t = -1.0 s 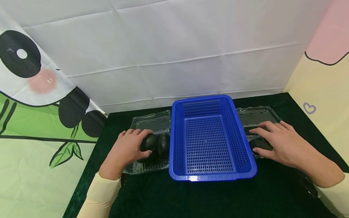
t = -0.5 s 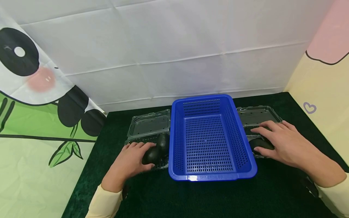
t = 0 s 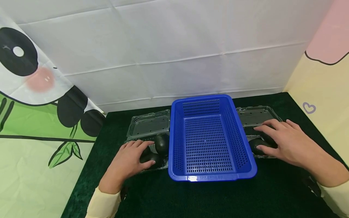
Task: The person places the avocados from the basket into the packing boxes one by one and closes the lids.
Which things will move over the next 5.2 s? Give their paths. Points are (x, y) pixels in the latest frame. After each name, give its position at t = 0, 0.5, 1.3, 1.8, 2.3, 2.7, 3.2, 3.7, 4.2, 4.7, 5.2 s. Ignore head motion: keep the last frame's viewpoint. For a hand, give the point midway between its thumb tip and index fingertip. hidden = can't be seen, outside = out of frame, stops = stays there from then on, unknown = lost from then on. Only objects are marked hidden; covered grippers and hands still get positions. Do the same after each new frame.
clear plastic clamshell box: (264, 130) (264, 130) (264, 130) (264, 130) (266, 131) (266, 127) (269, 126) stops
left hand: (149, 151) (151, 149) (156, 145) (155, 145) (156, 146) (153, 148) stops
right hand: (250, 138) (260, 128) (270, 120) (271, 118) (272, 120) (275, 117) (280, 116) (284, 113) (283, 114) (281, 113) (287, 111)

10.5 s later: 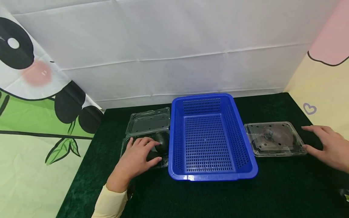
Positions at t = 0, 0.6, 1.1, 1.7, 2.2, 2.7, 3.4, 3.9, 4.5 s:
left hand: (155, 151) (156, 151) (156, 151) (156, 151) (155, 150) (140, 138) (127, 131) (125, 132) (119, 127)
right hand: (297, 137) (255, 152) (252, 155) (251, 156) (252, 156) (259, 149) (262, 147) stops

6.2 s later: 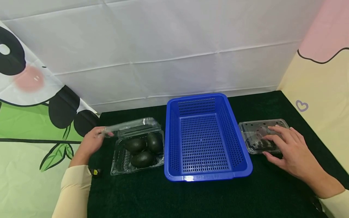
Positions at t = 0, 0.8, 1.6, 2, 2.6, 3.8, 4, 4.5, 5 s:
left hand: (105, 133) (115, 136) (107, 158) (110, 168) (107, 167) (109, 172) (109, 172) (110, 173) (103, 170)

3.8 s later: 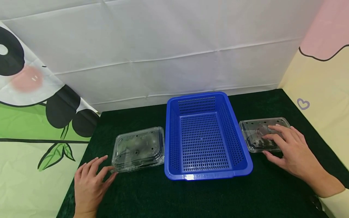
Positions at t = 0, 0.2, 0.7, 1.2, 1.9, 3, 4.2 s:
left hand: (109, 171) (110, 171) (111, 172) (104, 169) (112, 166) (151, 165) unknown

